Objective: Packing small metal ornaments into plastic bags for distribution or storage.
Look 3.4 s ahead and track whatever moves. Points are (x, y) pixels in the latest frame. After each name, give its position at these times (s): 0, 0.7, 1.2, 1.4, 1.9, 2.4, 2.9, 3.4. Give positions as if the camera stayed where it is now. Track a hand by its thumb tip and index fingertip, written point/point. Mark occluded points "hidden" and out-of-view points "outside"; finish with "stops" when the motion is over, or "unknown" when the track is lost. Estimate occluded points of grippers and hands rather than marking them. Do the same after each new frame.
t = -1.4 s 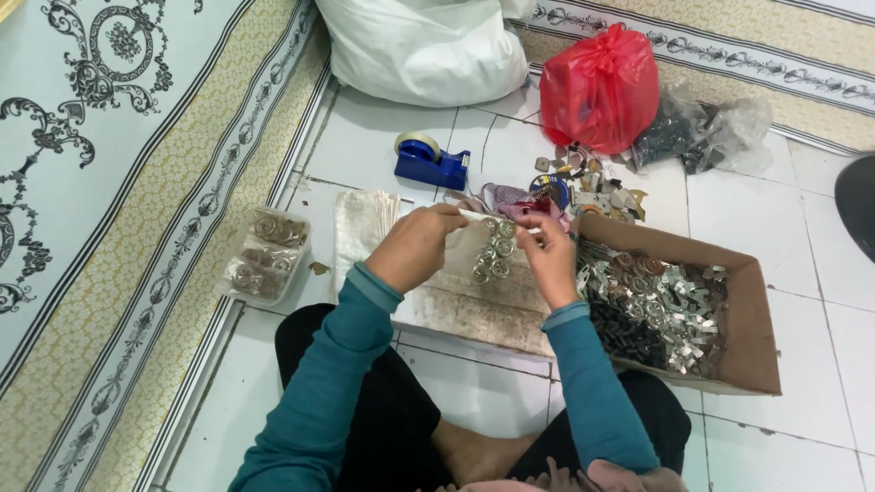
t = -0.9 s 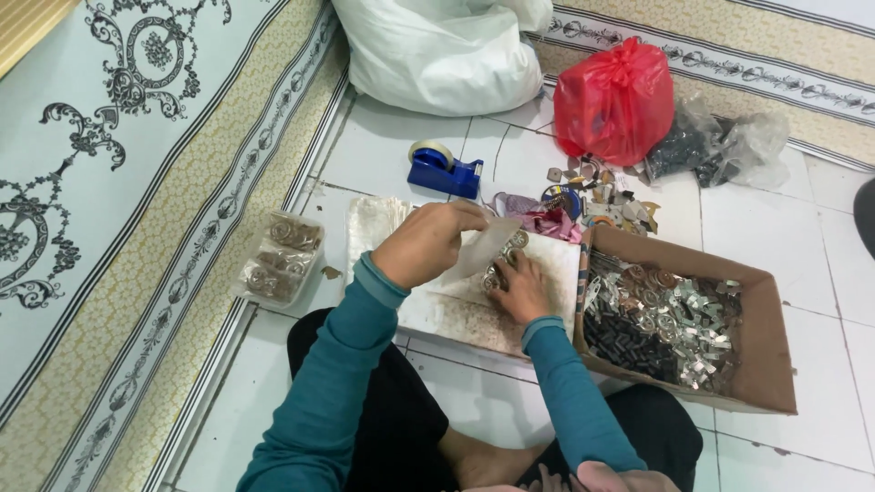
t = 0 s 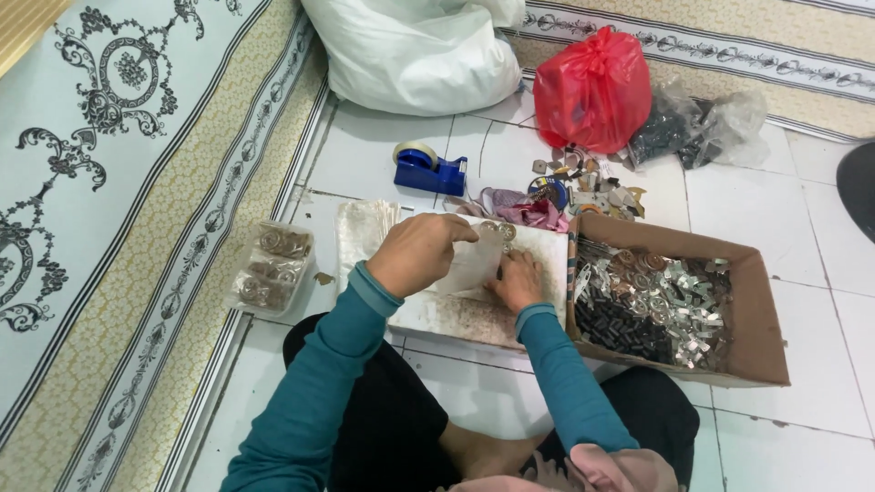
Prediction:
small clear plastic bag: (472, 262) (458, 272) (457, 281) (458, 281) (463, 274) (455, 250) (466, 242) (463, 263)
small stack of metal ring ornaments: (500, 271) (523, 236) (476, 264) (470, 261) (460, 245) (450, 230) (440, 214) hidden
round metal ring ornament: hidden hidden (492, 289) (492, 289) (492, 289) (492, 289) (502, 272) (503, 251)
left hand: (447, 243)/(475, 242) (453, 246)/(479, 249) (469, 268)/(492, 256) (465, 265)/(484, 260) (462, 252)/(487, 241) (443, 230)/(475, 211) (450, 227)/(483, 212) (446, 240)/(477, 228)
right hand: (491, 278)/(498, 266) (530, 241)/(544, 231) (490, 262)/(485, 257) (491, 263)/(486, 261) (495, 262)/(499, 260) (513, 255)/(513, 242) (502, 274)/(509, 263) (503, 256)/(512, 245)

